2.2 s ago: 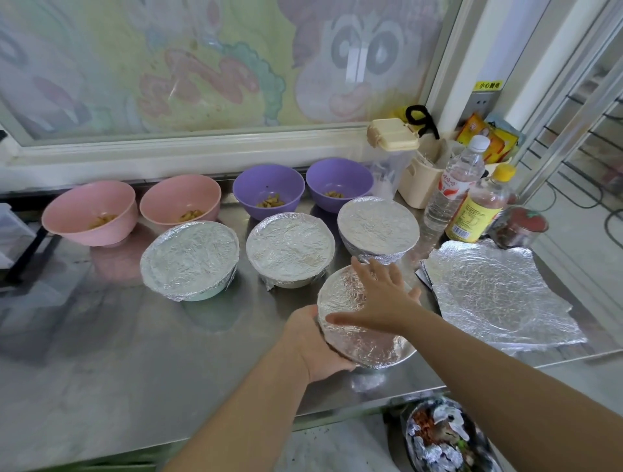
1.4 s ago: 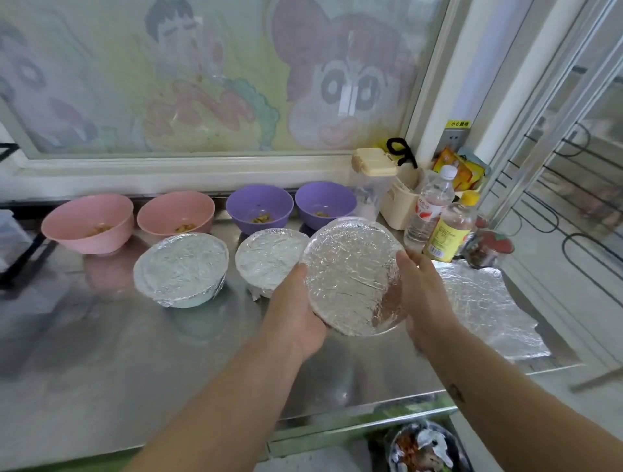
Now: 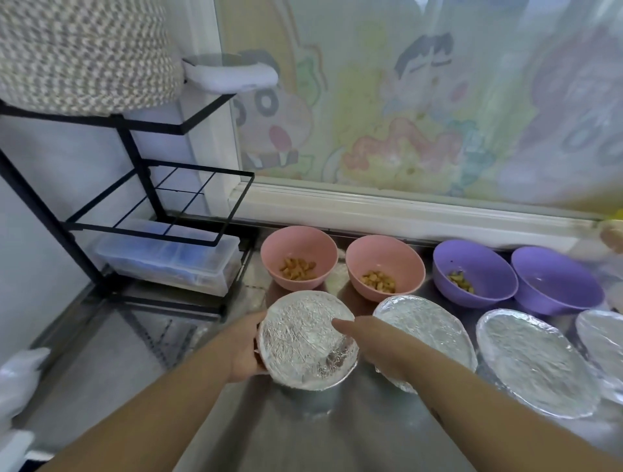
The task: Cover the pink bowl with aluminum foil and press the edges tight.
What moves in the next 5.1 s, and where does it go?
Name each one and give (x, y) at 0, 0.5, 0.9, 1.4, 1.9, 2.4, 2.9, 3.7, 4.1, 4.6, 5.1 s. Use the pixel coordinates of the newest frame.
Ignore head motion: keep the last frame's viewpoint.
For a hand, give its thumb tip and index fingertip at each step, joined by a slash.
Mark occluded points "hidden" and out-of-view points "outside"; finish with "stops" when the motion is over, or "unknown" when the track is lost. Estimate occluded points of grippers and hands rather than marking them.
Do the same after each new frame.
pink bowl with diced food: (299, 257) (300, 256) (309, 242) (453, 239) outside outside outside outside stops
left hand: (279, 315)/(298, 327) (274, 316)/(276, 325) (268, 271)/(272, 273) (403, 257)/(408, 257) outside outside outside outside outside/(594, 403) (606, 469)/(574, 415) outside
right hand: (328, 322)/(342, 334) (320, 276)/(318, 283) (338, 261)/(337, 268) (511, 261)/(500, 260) outside outside outside outside outside outside outside

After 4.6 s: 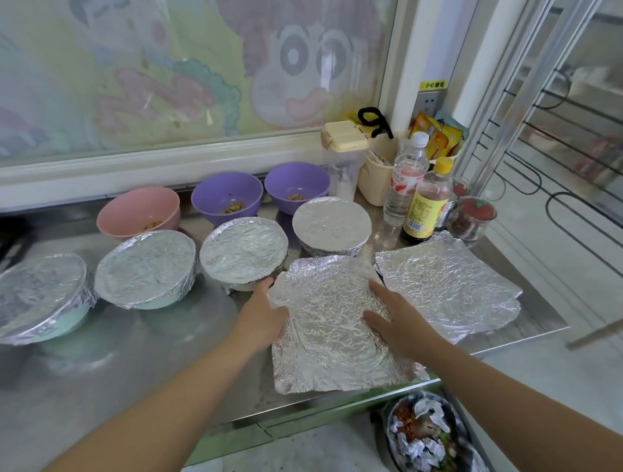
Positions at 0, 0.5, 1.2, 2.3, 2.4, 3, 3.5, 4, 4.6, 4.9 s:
pink bowl with diced food: (331, 321) (331, 321) (338, 315) (345, 313) (344, 314) (342, 317) (344, 315) (343, 318) stops
aluminum foil sheet: (333, 321) (335, 317) (339, 312) (345, 313) (345, 314) (342, 318) (344, 317) (343, 319) stops
left hand: (286, 309)/(278, 281) (355, 365)/(344, 289) (342, 374)/(329, 289) (326, 277)/(334, 260) (327, 272)/(333, 259) (318, 275)/(330, 270) (313, 276)/(328, 272) (315, 277)/(325, 268) (306, 283)/(317, 276) (300, 288)/(312, 278)
right hand: (363, 316)/(370, 283) (344, 326)/(353, 279) (345, 374)/(347, 280) (346, 275)/(341, 263) (342, 271)/(337, 267) (342, 273)/(335, 275) (350, 266)/(344, 262) (365, 277)/(358, 275) (343, 273)/(337, 273) (340, 274)/(337, 277)

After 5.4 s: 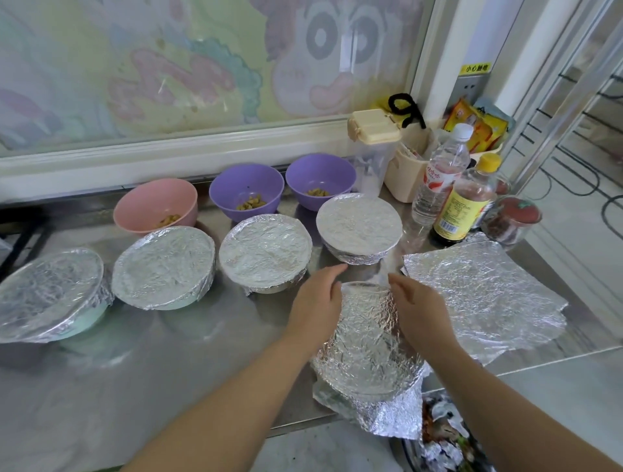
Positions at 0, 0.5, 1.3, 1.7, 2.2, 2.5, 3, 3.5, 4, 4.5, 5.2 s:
pink bowl with diced food: (368, 342) (367, 343) (376, 340) (363, 329) (364, 329) (366, 331) (362, 336) (360, 338) (368, 343) stops
aluminum foil sheet: (368, 340) (367, 341) (376, 338) (363, 327) (364, 327) (366, 329) (362, 334) (360, 336) (369, 341) (365, 340) (364, 337)
left hand: (338, 282)/(344, 263) (335, 287)/(347, 281) (325, 294)/(338, 284) (306, 312)/(307, 292) (323, 282)/(334, 272) (321, 287)/(335, 277) (348, 280)/(358, 267) (318, 290)/(332, 279) (323, 301)/(336, 289) (321, 301)/(335, 286) (295, 338)/(292, 320)
right hand: (394, 288)/(387, 277) (389, 295)/(378, 293) (353, 285)/(352, 297) (379, 254)/(374, 243) (389, 286)/(382, 285) (384, 284)/(376, 283) (412, 319)/(418, 299) (399, 302)/(390, 317) (363, 284)/(361, 296) (403, 309)/(386, 308) (332, 365)/(336, 270)

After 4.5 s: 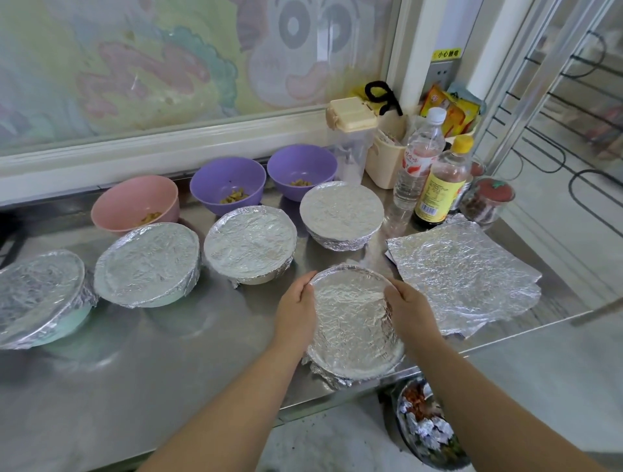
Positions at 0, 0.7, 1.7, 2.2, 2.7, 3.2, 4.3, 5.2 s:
pink bowl with diced food: (353, 323) (352, 323) (351, 319) (351, 319) (349, 321) (356, 320) (371, 305) (371, 304)
aluminum foil sheet: (353, 321) (352, 318) (351, 316) (350, 316) (349, 318) (355, 317) (370, 300) (370, 301)
left hand: (308, 287)/(321, 272) (285, 325)/(281, 308) (295, 351)/(296, 338) (304, 346)/(299, 348) (310, 357)/(322, 364) (308, 331)/(323, 334) (308, 312)/(313, 304) (321, 328)/(326, 330)
right hand: (388, 290)/(372, 290) (321, 346)/(321, 256) (311, 345)/(330, 261) (308, 345)/(331, 261) (305, 342)/(336, 260) (331, 296)/(378, 248) (382, 274)/(410, 248) (332, 330)/(352, 251)

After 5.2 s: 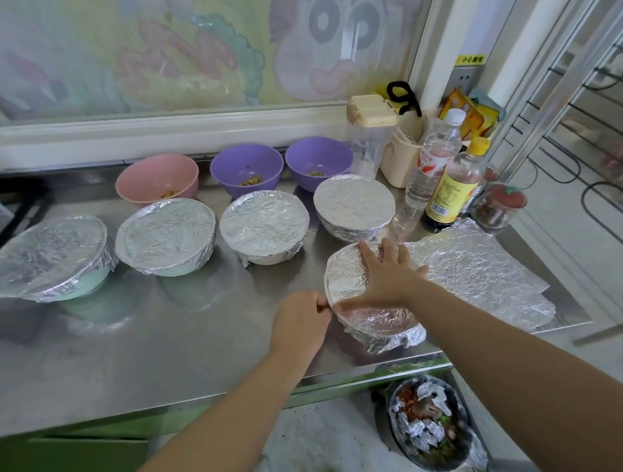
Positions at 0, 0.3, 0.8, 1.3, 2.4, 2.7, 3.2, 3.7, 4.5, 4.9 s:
left hand: (325, 310)/(330, 312) (325, 318)/(340, 320) (329, 315)/(343, 289) (335, 310)/(329, 305) (377, 349)/(332, 313) (358, 349)/(331, 300) (352, 327)/(338, 311) (362, 333)/(344, 316) (355, 333)/(351, 334) (355, 329)/(330, 317)
right hand: (335, 312)/(361, 241) (336, 311)/(361, 241) (341, 288)/(383, 232) (339, 314)/(361, 242) (336, 311)/(362, 243) (332, 303)/(372, 243) (334, 315)/(346, 242) (330, 312)/(348, 242) stops

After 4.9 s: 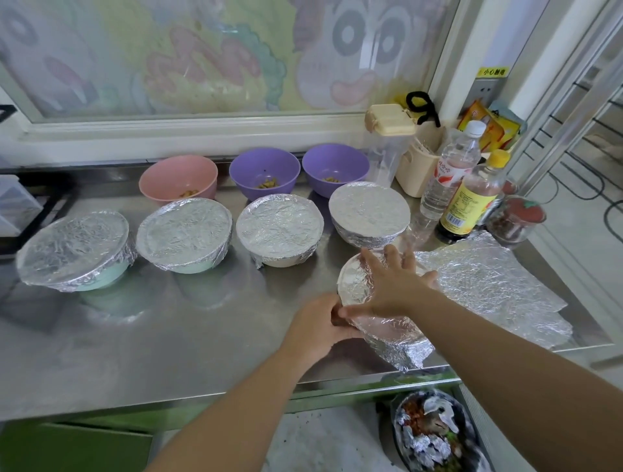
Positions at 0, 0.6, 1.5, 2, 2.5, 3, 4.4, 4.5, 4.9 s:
left hand: (366, 336)/(340, 322) (333, 310)/(325, 292) (333, 309)/(349, 287) (338, 293)/(351, 288) (332, 296)/(331, 284) (342, 328)/(337, 322) (325, 330)/(332, 297) (335, 330)/(337, 298) (340, 320)/(334, 314)
right hand: (339, 316)/(364, 249) (338, 316)/(365, 249) (337, 316)/(365, 249) (338, 315)/(366, 250) (341, 292)/(387, 243) (345, 327)/(356, 252) (342, 311)/(371, 243) (338, 323)/(360, 247) (338, 327)/(357, 251)

